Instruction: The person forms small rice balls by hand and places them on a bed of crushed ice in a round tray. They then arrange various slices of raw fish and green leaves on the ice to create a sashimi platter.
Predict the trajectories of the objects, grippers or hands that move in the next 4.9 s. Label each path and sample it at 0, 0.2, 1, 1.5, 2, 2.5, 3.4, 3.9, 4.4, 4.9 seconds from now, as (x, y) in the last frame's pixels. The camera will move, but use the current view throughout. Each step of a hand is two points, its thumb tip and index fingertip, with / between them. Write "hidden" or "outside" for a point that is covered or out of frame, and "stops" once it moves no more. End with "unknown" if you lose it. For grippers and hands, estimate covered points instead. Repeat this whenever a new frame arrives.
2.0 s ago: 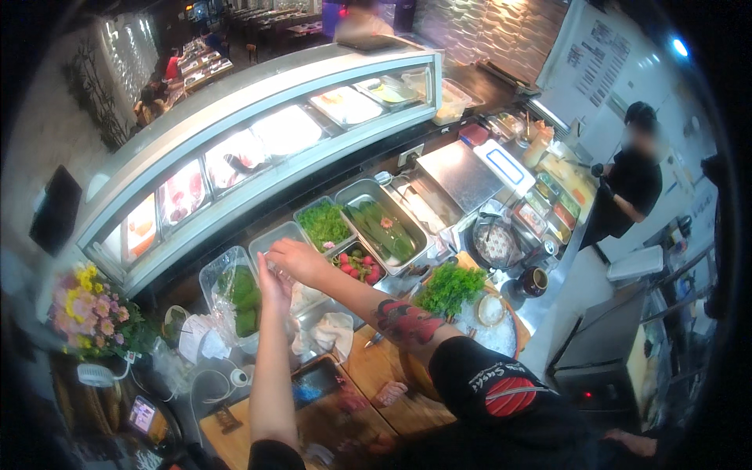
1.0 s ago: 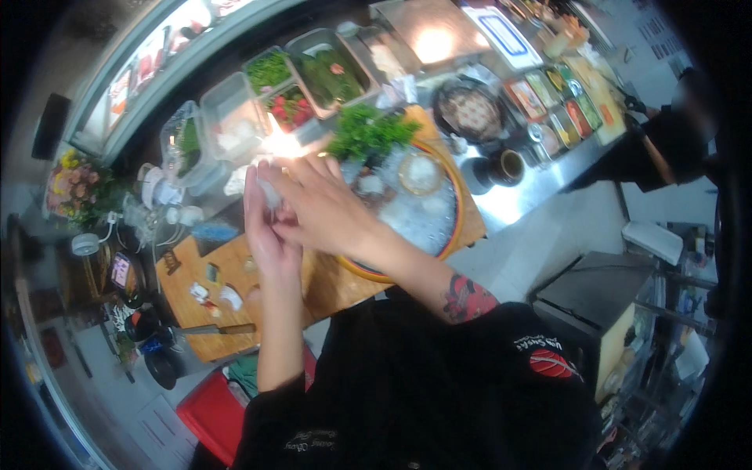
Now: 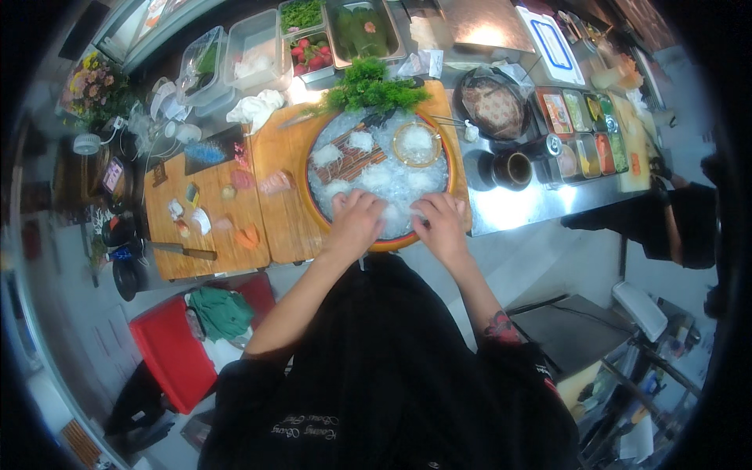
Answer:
small white ball: hidden hidden (351, 219) (351, 219) (351, 219) (349, 215) (379, 202) (342, 213) stops
left hand: (383, 225)/(386, 203) (370, 221)/(370, 197) (337, 161)/(332, 138) (339, 203)/(340, 184) (337, 198)/(331, 177) (348, 224)/(347, 208) (375, 211)/(379, 196) (346, 226)/(343, 201) (336, 230)/(328, 210) (149, 216)/(153, 215)
right hand: (413, 218)/(413, 207) (424, 209)/(428, 196) (373, 148)/(369, 130) (390, 179)/(380, 167) (393, 173)/(382, 161) (428, 207)/(429, 191) (429, 212)/(432, 191) (427, 213)/(426, 196) (407, 175)/(414, 162) (275, 60)/(275, 56)

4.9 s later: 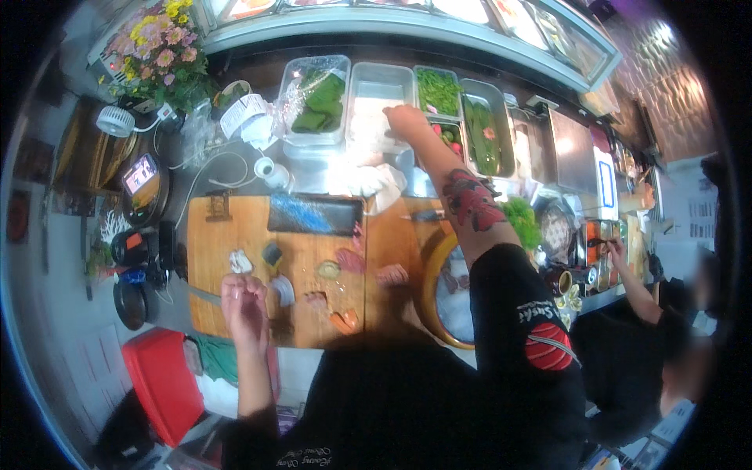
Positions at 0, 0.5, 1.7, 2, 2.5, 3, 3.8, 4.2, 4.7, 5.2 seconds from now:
small white ball: hidden hidden (379, 269) (453, 324) (485, 331) stops
stack of green shiso leaves: hidden hidden hidden hidden hidden hidden (318, 100) (340, 104) (379, 320) (379, 320)
left hand: (239, 287)/(240, 283) (335, 112)/(342, 105) (376, 260)/(381, 217) (452, 322)/(450, 292) (381, 360)/(382, 350) (304, 426)/(299, 421) (255, 383)/(248, 366) (222, 360)/(225, 344) (293, 360)/(308, 345) (221, 380)/(226, 371)
right hand: (391, 126)/(389, 120) (397, 120)/(395, 112) (372, 276)/(375, 253) (444, 336)/(453, 313) (473, 334)/(479, 321) (486, 377)/(491, 378) (333, 121)/(319, 116) (350, 116)/(349, 108) (401, 341)/(393, 326) (388, 328)/(394, 321)

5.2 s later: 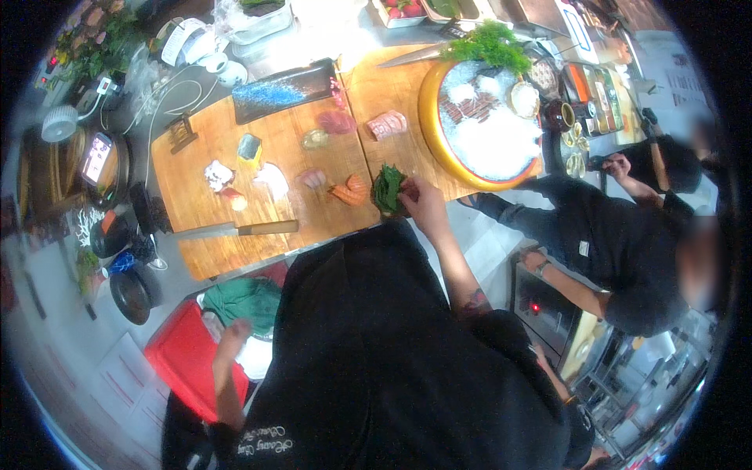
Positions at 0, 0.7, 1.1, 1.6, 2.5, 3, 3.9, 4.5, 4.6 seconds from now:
stack of green shiso leaves: (388, 190) (389, 194) (395, 193) (406, 192) (391, 191) (389, 192) (386, 182) stops
green shiso leaf: hidden (385, 183) (424, 177) (446, 96) (464, 93) stops
green shiso leaf: hidden hidden hidden hidden hidden (384, 182) (473, 86) hidden hidden
left hand: (243, 329)/(245, 317) (379, 202)/(371, 187) (419, 182)/(410, 171) (442, 104)/(434, 94) (359, 311)/(344, 301) (381, 200)/(373, 184) (475, 97)/(480, 88) (482, 96)/(482, 91) (487, 99)/(486, 90)
right hand: (401, 197)/(405, 187) (398, 189)/(403, 188) (446, 178)/(444, 163) (454, 100)/(451, 90) (407, 194)/(400, 180) (395, 183)/(393, 178) (479, 92)/(480, 82) (495, 95)/(498, 84) (513, 103)/(516, 92)

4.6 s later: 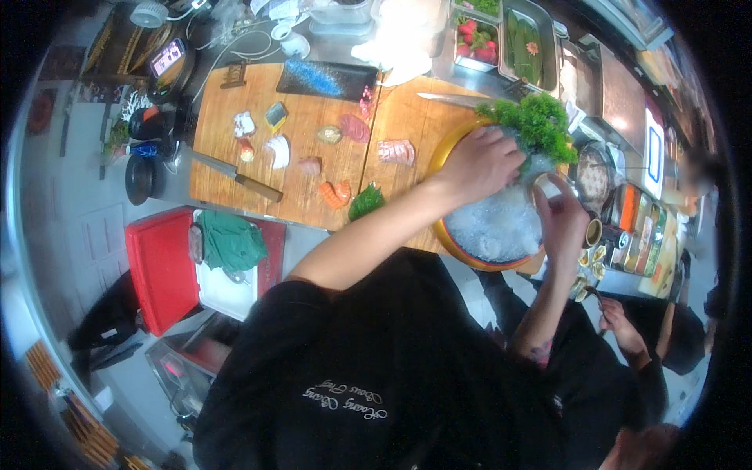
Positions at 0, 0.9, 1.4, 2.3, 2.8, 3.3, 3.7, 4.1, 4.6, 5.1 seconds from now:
stack of green shiso leaves: (367, 203) (373, 209) stops
green shiso leaf: hidden hidden (373, 201) (550, 192) (555, 197) (561, 191) stops
white fish slices: (278, 150) (278, 150) (278, 150) (278, 150) (278, 150) (278, 150) (278, 150) (283, 150) (303, 126) (552, 202)
left hand: (504, 173)/(509, 163) (344, 224)/(347, 210) (368, 215)/(368, 182) (547, 190)/(548, 178) (543, 198)/(546, 191) (280, 265)/(285, 258) (241, 226)/(241, 212) (280, 157)/(287, 138) (302, 133)/(318, 109) (548, 202)/(562, 196)
right hand: (532, 190)/(544, 181) (391, 218)/(394, 215) (387, 216)/(386, 209) (544, 200)/(548, 194) (561, 231)/(571, 236) (451, 337)/(457, 331) (306, 167)/(311, 155) (290, 160)/(305, 147) (307, 143)/(325, 125) (542, 202)/(560, 204)

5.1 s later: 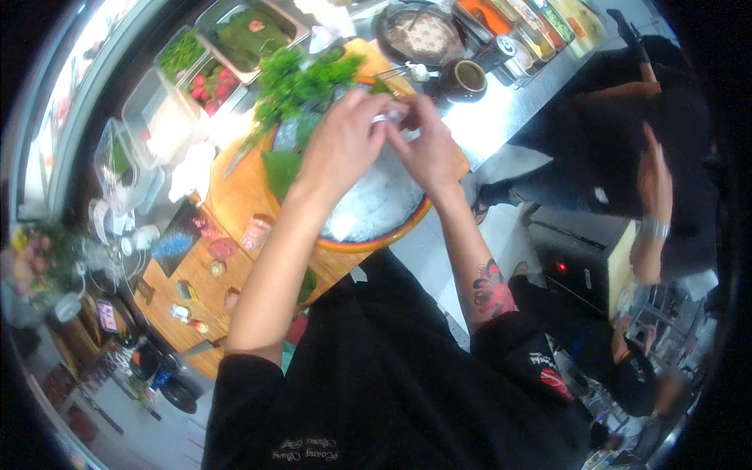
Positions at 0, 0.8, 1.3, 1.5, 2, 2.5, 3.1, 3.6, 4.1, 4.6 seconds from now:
pale pink fish slices: (233, 298) (233, 298) (233, 298) (233, 298) (235, 297) (243, 287) (301, 188) (327, 146) stops
left hand: (381, 125)/(387, 102) (376, 114)/(371, 104) (273, 277)/(261, 258) (197, 335)/(189, 328) (236, 303)/(227, 283) (240, 295)/(235, 281) (288, 209)/(289, 191) (322, 155)/(318, 143) (324, 158)/(313, 132) (238, 328)/(223, 314)
right hand: (384, 127)/(402, 105) (386, 131)/(395, 109) (351, 200)/(343, 187) (269, 296)/(269, 287) (258, 284)/(257, 274) (253, 288)/(255, 278) (301, 203)/(301, 186) (328, 146)/(338, 131) (341, 142)/(337, 121) (302, 279)/(292, 269)

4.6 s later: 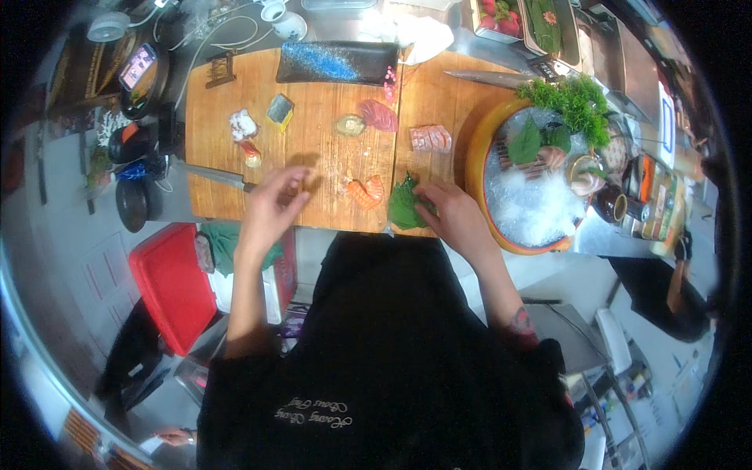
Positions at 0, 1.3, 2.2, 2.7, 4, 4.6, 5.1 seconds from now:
stack of green shiso leaves: (407, 204) (407, 204) (407, 204) (407, 204) (407, 204) (403, 205) (426, 207)
green shiso leaf: hidden hidden hidden hidden hidden (404, 199) (455, 198)
orange salmon slices: (365, 190) (379, 192) (508, 151) (508, 149) (508, 146) (519, 151) (519, 151)
left hand: (309, 195)/(307, 168) (372, 200)/(379, 178) (503, 159)/(503, 136) (498, 156)/(503, 128) (500, 152)/(507, 101) (413, 175)/(414, 131) (448, 215)/(452, 186)
right hand: (422, 210)/(421, 194) (380, 207)/(390, 191) (506, 160)/(519, 148) (504, 157)/(518, 144) (520, 152)/(525, 142) (417, 210)/(424, 201) (470, 222)/(478, 205)

